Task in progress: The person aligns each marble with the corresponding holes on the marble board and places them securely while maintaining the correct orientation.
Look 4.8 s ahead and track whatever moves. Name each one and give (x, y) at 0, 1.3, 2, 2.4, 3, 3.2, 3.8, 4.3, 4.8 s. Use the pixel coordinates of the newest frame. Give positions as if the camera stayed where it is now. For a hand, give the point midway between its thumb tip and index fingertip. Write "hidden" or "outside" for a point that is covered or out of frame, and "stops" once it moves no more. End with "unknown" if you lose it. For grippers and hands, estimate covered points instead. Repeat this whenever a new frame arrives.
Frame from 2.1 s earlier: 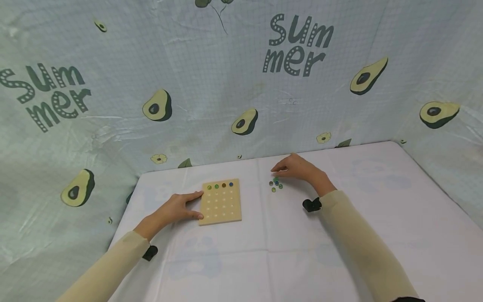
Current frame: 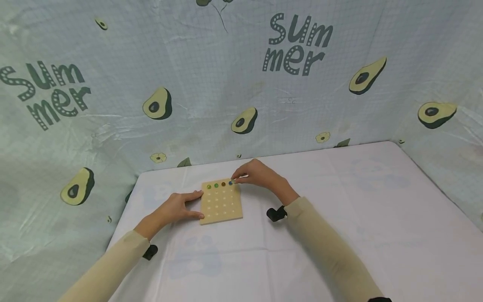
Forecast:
green glass marble: (233, 181) (210, 191) stops
right hand: (231, 182) (206, 192) (205, 192) (205, 192) (210, 194) (220, 189) (259, 179) (278, 182) (278, 186)

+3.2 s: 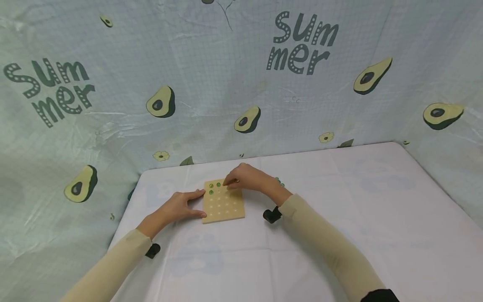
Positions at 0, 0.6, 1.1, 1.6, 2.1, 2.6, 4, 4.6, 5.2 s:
olive-green glass marble: (283, 185) (283, 185) (283, 185) (283, 185) (283, 185) (283, 181) (250, 181) (237, 185) (225, 188)
right hand: (223, 188) (261, 178) (280, 182) (281, 186) (280, 186) (281, 184) (248, 182) (234, 186) (223, 189)

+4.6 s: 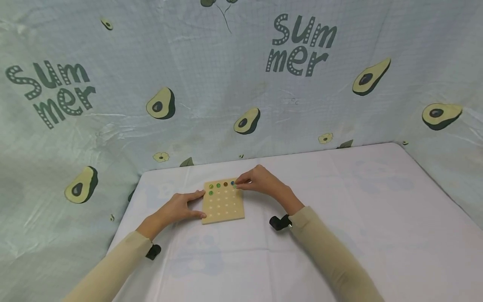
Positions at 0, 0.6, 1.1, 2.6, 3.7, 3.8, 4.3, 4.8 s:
olive-green glass marble: (236, 185) (224, 189) (220, 191) stops
right hand: (233, 187) (222, 190) (217, 192) (215, 191) (222, 189) (228, 185) (265, 175) (276, 179)

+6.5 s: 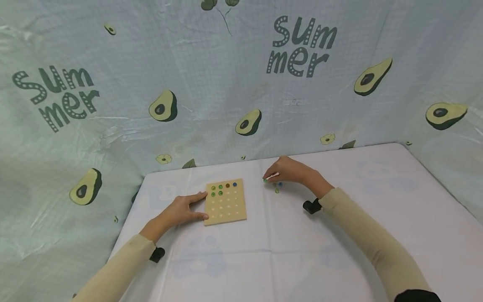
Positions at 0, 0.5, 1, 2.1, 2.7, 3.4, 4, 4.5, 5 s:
teal-green glass marble: (266, 180) (254, 183) (242, 186) (228, 189) stops
right hand: (263, 182) (251, 184) (239, 187) (226, 192) (224, 192) (224, 192) (246, 181) (274, 181) (277, 185)

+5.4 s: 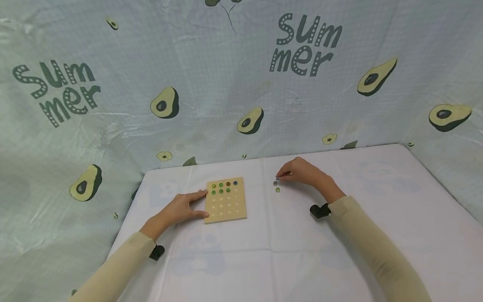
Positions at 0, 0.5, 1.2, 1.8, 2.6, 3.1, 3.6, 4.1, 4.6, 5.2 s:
blue glass marble: (278, 179) (265, 180) (254, 183) (243, 184) (235, 187) stops
right hand: (275, 180) (262, 181) (252, 184) (240, 186) (232, 188) (232, 188) (232, 188) (239, 186) (265, 183) (272, 184)

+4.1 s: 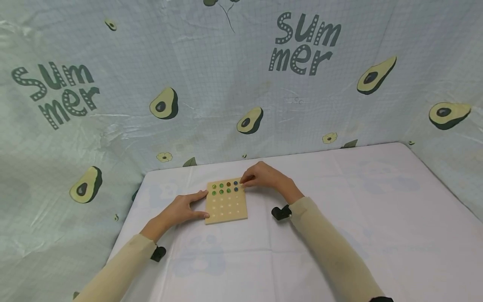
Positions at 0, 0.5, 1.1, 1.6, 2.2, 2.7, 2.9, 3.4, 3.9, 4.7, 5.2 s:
dark glass marble: hidden hidden (275, 183) (274, 183) (268, 182) (258, 184) (254, 185) (241, 190) (226, 194) (216, 196) (215, 197)
right hand: (239, 186) (265, 182) (273, 184) (271, 183) (264, 182) (255, 185) (250, 187) (238, 191) (223, 195) (214, 197) (212, 196)

